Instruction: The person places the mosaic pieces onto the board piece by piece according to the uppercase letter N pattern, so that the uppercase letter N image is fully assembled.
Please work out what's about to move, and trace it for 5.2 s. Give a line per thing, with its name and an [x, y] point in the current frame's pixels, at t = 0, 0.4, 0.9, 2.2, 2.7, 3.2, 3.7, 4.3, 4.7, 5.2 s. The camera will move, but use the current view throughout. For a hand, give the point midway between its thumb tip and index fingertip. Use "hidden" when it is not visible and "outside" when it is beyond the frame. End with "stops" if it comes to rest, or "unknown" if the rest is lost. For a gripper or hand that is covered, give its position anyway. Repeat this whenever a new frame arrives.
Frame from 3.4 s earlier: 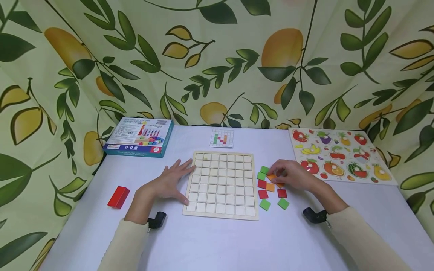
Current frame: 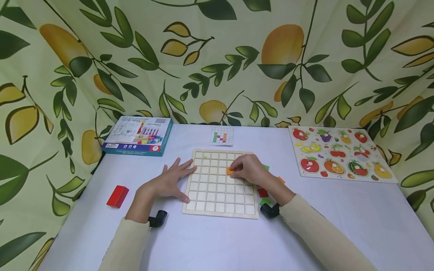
orange square tile: [282, 180] hidden hidden [279, 182] [280, 181] [280, 181] [280, 182] [277, 176] [264, 177] [245, 175]
right hand: [232, 174] [232, 175] [241, 169] [279, 182] [280, 184] [280, 186] [281, 186] [279, 180] [266, 179] [246, 178]

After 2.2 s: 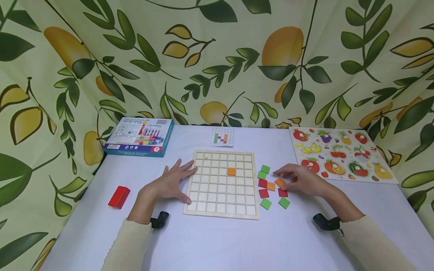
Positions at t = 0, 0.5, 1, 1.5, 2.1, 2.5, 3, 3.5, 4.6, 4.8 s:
orange square tile: [280, 182] [280, 182] [280, 182] [281, 183] [278, 176] [265, 177] [246, 175] [235, 176] [230, 179] [230, 180]
right hand: [280, 182] [281, 184] [281, 187] [281, 187] [279, 181] [267, 180] [247, 178] [235, 179] [233, 184] [233, 184]

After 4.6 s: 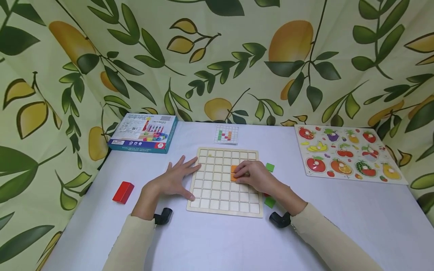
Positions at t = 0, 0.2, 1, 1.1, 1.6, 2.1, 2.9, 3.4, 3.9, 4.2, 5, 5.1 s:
orange square tile: [275, 186] [275, 186] [275, 186] [275, 186] [275, 186] [275, 186] [275, 185] [276, 183] [277, 181] [278, 175] [260, 179] [256, 180]
right hand: [236, 182] [237, 182] [244, 174] [249, 171] [272, 176] [276, 182] [275, 187] [275, 187] [277, 184] [277, 180] [262, 182] [258, 183]

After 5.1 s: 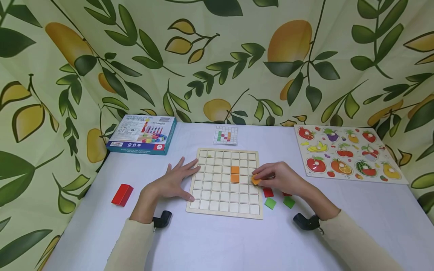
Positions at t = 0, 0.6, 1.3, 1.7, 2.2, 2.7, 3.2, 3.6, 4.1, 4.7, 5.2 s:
orange square tile: [256, 181] [241, 186] [235, 187] stops
right hand: [258, 184] [242, 190] [236, 191] [236, 193] [237, 194] [238, 194] [243, 185] [257, 181] [268, 192] [268, 198] [268, 200]

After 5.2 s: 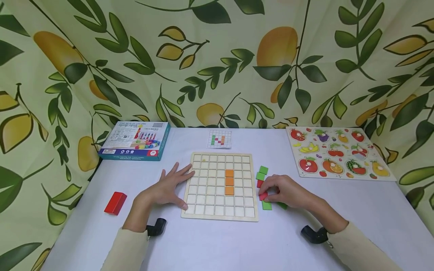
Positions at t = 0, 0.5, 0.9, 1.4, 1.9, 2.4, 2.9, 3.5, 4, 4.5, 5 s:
red square tile: [263, 196] [265, 196] [264, 194] [256, 193] [241, 197] [230, 200] stops
right hand: [263, 201] [263, 202] [262, 199] [257, 197] [243, 203] [233, 204] [229, 206] [229, 206] [230, 207] [237, 203] [262, 192]

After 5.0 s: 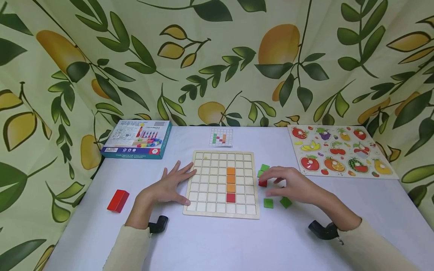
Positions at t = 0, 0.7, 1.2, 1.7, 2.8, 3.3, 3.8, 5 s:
red square tile: [283, 192] [283, 192] [282, 192] [281, 192] [272, 187] [255, 187] [237, 186] [221, 187]
right hand: [264, 190] [284, 193] [285, 194] [286, 199] [276, 192] [257, 191] [239, 191] [222, 192]

